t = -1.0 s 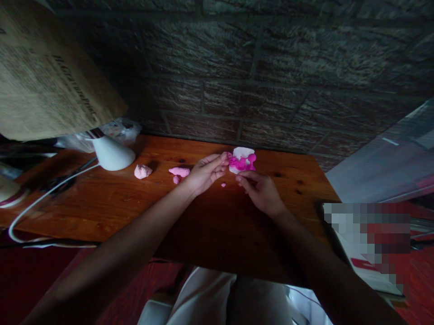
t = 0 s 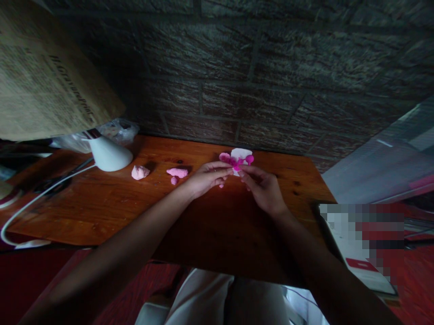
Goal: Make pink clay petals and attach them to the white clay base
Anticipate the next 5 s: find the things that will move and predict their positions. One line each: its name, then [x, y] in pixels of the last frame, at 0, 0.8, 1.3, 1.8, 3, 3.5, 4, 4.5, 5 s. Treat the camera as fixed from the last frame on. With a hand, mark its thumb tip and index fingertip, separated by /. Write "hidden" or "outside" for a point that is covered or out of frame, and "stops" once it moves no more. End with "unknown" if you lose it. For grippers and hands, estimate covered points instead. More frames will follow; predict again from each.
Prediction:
left hand: [233, 172]/[232, 168] [237, 177]/[235, 173] [238, 176]/[238, 176] [236, 169]/[233, 181] [237, 174]/[236, 179] [238, 174]/[236, 179] [238, 176]/[238, 178] [237, 177]/[237, 174] [238, 179]/[237, 178]

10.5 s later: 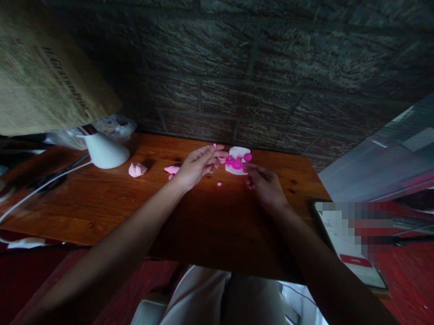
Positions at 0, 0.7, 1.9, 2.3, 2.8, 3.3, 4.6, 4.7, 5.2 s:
small light pink clay petal: [215, 145] [231, 155] [226, 157] stops
left hand: [220, 145]/[224, 149] [236, 162]/[233, 161] [232, 162]/[229, 167] [229, 158]/[231, 158] [228, 158]/[228, 156] [225, 157]/[222, 154] [229, 158]/[227, 155] stops
right hand: [243, 167]/[241, 165] [239, 167]/[235, 168] [235, 173]/[230, 170] [234, 176]/[231, 174] [233, 175]/[228, 176] [237, 168]/[232, 177] [231, 180]/[227, 180] [230, 180]/[227, 179] [233, 176]/[228, 175]

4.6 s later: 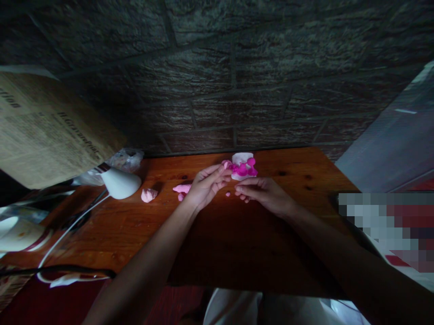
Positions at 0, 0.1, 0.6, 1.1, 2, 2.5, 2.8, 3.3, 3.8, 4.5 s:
small light pink clay petal: [225, 166] [225, 166] [226, 167] [237, 179] [239, 177] [241, 176] [233, 172] [231, 171] [230, 170] [227, 165]
left hand: [229, 169]/[228, 166] [228, 168]/[227, 166] [228, 169]/[227, 168] [238, 179]/[237, 181] [238, 176]/[238, 180] [241, 179]/[242, 178] [234, 175]/[234, 172] [232, 176]/[229, 171] [231, 172]/[229, 170] [228, 170]/[226, 165]
right hand: [236, 190]/[234, 191] [236, 191]/[233, 190] [237, 186]/[234, 185] [239, 182]/[235, 180] [240, 178]/[236, 180] [239, 180]/[236, 180] [240, 180]/[239, 176] [239, 182]/[236, 176] stops

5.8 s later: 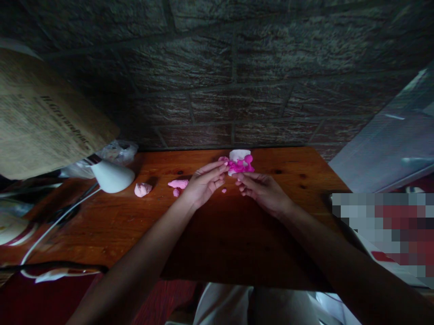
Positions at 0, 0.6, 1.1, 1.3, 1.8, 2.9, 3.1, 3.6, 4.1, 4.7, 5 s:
small light pink clay petal: [226, 163] [225, 164] [226, 165] [226, 164] [226, 165] [232, 171] stops
left hand: [228, 168]/[225, 163] [227, 170]/[225, 164] [228, 170]/[225, 164] [228, 170]/[225, 164] [228, 169]/[225, 165] [232, 176]/[228, 169] [233, 176]/[230, 169] [232, 175]/[229, 167] [229, 171]/[227, 167] [231, 175]/[228, 168] [232, 175]/[228, 168]
right hand: [238, 178]/[233, 178] [233, 183]/[230, 188] [234, 182]/[230, 180] [234, 182]/[231, 178] [238, 177]/[233, 175] [233, 185]/[233, 177] [234, 183]/[233, 174] [234, 184]/[233, 176] [234, 183]/[233, 176] [235, 182]/[236, 175] [236, 180]/[239, 173]

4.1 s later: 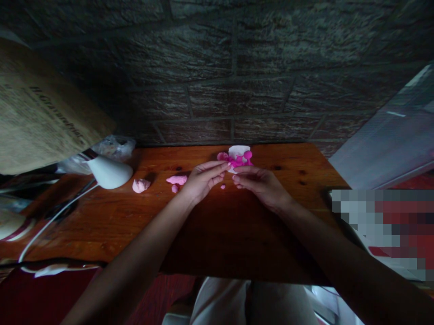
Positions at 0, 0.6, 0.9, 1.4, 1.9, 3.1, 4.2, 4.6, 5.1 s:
small light pink clay petal: [229, 164] [231, 166] [231, 167] [233, 168] [233, 169] [236, 170] [230, 166] [233, 172] [234, 172]
left hand: [228, 167]/[227, 162] [230, 170]/[227, 164] [231, 171]/[227, 164] [232, 172]/[228, 164] [231, 172]/[228, 164] [235, 176]/[231, 166] [230, 167]/[231, 167] [234, 172]/[234, 174] [235, 173]/[235, 174]
right hand: [233, 179]/[233, 172] [234, 178]/[236, 171] [236, 176]/[238, 169] [239, 172]/[238, 167] [240, 173]/[239, 167] [237, 173]/[238, 166] [239, 170]/[235, 168] [234, 175]/[231, 172] [234, 174]/[231, 172]

